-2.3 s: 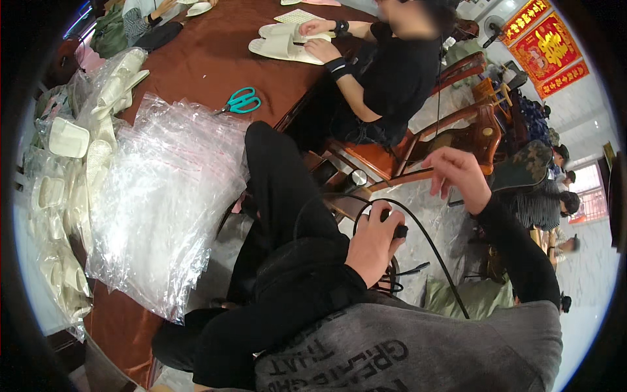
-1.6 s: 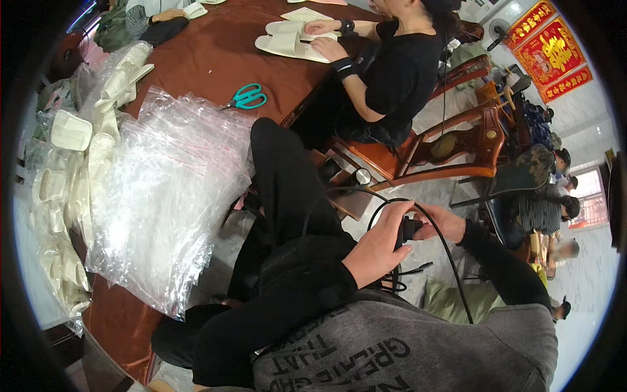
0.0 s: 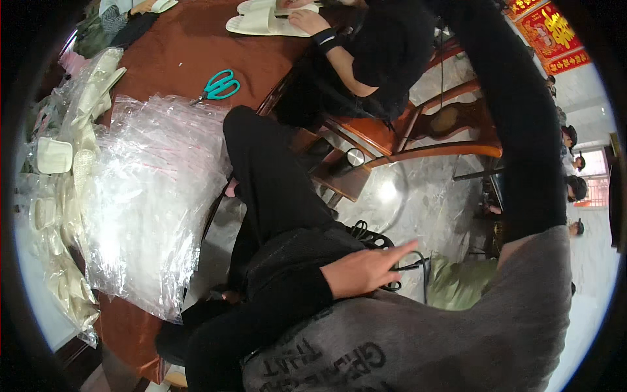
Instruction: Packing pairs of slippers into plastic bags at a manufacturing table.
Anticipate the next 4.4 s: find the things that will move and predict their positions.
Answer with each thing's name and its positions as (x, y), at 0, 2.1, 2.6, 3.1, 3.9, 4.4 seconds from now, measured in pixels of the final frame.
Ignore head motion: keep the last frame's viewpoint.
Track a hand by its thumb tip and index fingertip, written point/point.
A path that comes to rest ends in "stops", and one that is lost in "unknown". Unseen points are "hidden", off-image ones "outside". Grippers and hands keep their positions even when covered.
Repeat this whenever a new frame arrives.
black wrist camera with strap and cable: hidden (146, 169) (139, 176) (131, 199) (154, 225) (178, 219)
left hand: (394, 273)/(412, 240) (150, 180)/(115, 143) (141, 189)/(120, 152) (123, 208)/(116, 183) (150, 238)/(138, 216) (181, 230)/(163, 205)
right hand: outside (370, 231)/(362, 225) (370, 221)/(359, 214) (383, 218)/(380, 208) (194, 260)/(180, 224) (205, 237)/(186, 205)

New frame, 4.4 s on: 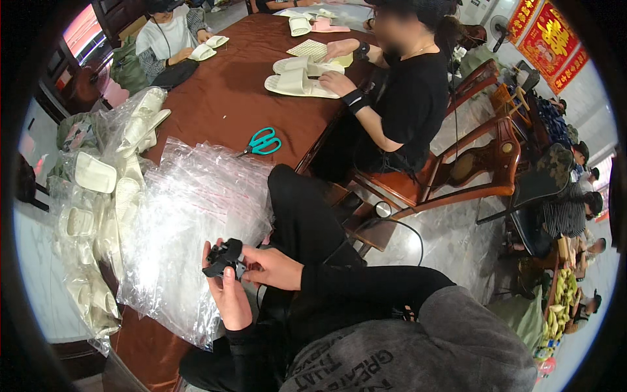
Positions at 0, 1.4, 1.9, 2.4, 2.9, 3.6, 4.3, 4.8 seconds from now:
black wrist camera with strap and cable: (224, 258) (275, 181) (385, 166) (436, 174) (383, 150) (204, 247) (205, 242) (204, 240)
left hand: (229, 267)/(211, 244) (197, 362)/(199, 358) (320, 335)/(318, 307) (314, 308)/(323, 299) (313, 289)/(316, 271) (215, 260)/(194, 244) (211, 250)/(203, 248) (224, 265)/(215, 258)
right hand: (247, 276)/(231, 247) (298, 203)/(285, 188) (400, 187)/(392, 170) (445, 195)/(438, 181) (396, 169)/(386, 153) (239, 253)/(221, 239) (217, 247)/(206, 245) (213, 235)/(198, 220)

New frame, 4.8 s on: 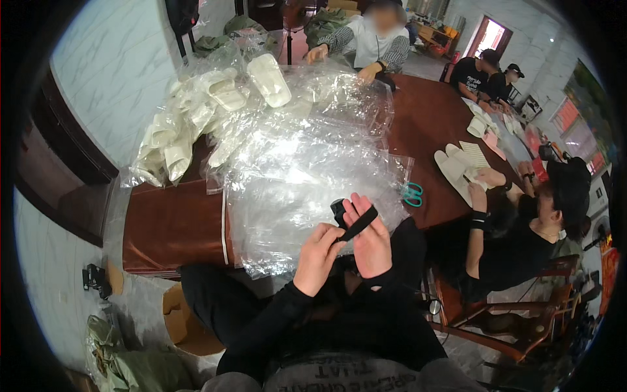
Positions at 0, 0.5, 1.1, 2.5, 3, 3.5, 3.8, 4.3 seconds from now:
black wrist camera with strap and cable: (348, 216) (356, 243) hidden hidden hidden hidden hidden hidden
left hand: (342, 243)/(343, 233) (356, 269)/(355, 259) (350, 283)/(351, 274) (352, 303)/(349, 295) (349, 299)/(356, 292) (355, 291)/(354, 274) (357, 284)/(360, 270) (357, 288)/(356, 287)
right hand: (359, 219)/(355, 200) (360, 218)/(365, 179) (345, 201)/(354, 168) (312, 229)/(311, 223) (323, 212)/(323, 207) (320, 211)/(318, 210) (331, 200)/(321, 202) (323, 220)/(320, 214)

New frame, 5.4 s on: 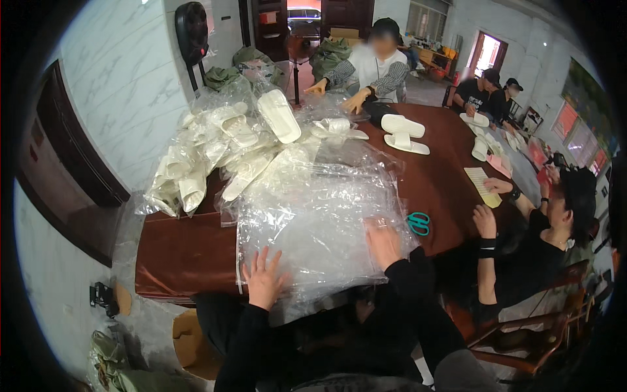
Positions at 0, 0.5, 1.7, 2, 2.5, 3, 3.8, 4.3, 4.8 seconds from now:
left hand: (288, 277)/(280, 253) (291, 276)/(285, 254) (249, 246)/(247, 234) (281, 267)/(281, 251) (276, 264)/(275, 246) (260, 255)/(262, 239) (248, 258)/(242, 241) (261, 266)/(255, 239) (287, 268)/(272, 238)
right hand: (367, 236)/(367, 221) (367, 186)/(375, 171) (333, 278)/(323, 267) (359, 193)/(357, 180) (302, 293)/(292, 276) (297, 308)/(295, 298) (292, 295)/(284, 272) (309, 268)/(307, 239) (331, 249)/(329, 229)

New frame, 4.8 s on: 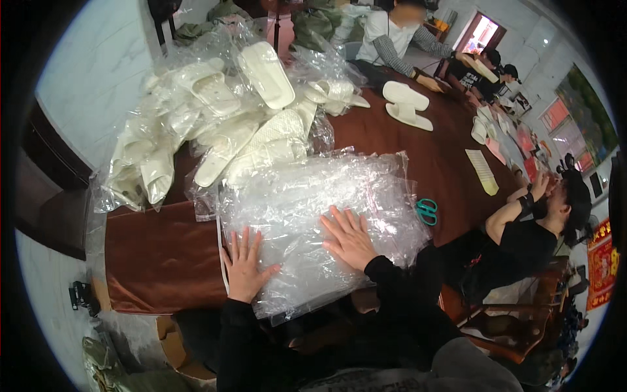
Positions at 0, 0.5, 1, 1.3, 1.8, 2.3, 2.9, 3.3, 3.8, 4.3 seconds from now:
pair of white slippers with clear bag: (269, 149) (269, 149) (261, 151) (269, 150) (371, 107) (319, 255) (324, 235) (318, 239) (317, 234) (318, 226)
left hand: (278, 268)/(256, 233) (282, 266)/(267, 238) (286, 269)/(269, 241) (285, 270)/(267, 243) (282, 265)/(268, 239) (279, 265)/(269, 235) unknown
right hand: (328, 242)/(325, 218) (361, 229)/(358, 217) (264, 153)/(277, 151) (285, 130)/(285, 130) (409, 64)/(401, 56) (364, 183)/(343, 173) (394, 213)/(392, 207) (398, 201)/(392, 197) (367, 225)/(371, 224) (370, 224)/(371, 215)

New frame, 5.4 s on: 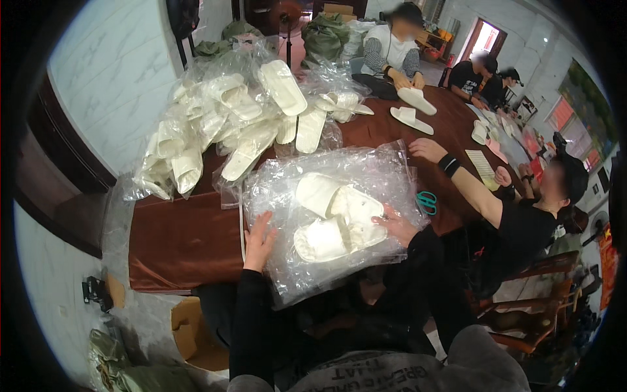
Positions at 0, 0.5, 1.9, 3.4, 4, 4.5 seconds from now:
pair of white slippers with clear bag: (338, 218) (384, 199) (476, 150) stops
pair of white slippers with clear bag: (173, 173) (173, 173) (173, 173) (177, 153) (221, 168) (229, 141)
left hand: (278, 234)/(271, 213) (290, 241)/(285, 221) (254, 222)/(257, 218) (193, 160)/(179, 154) (195, 142)/(198, 144) (175, 75)/(164, 81)
right hand: (374, 220)/(369, 209) (415, 195)/(413, 187) (376, 230)/(372, 213) (371, 227)/(369, 213) stops

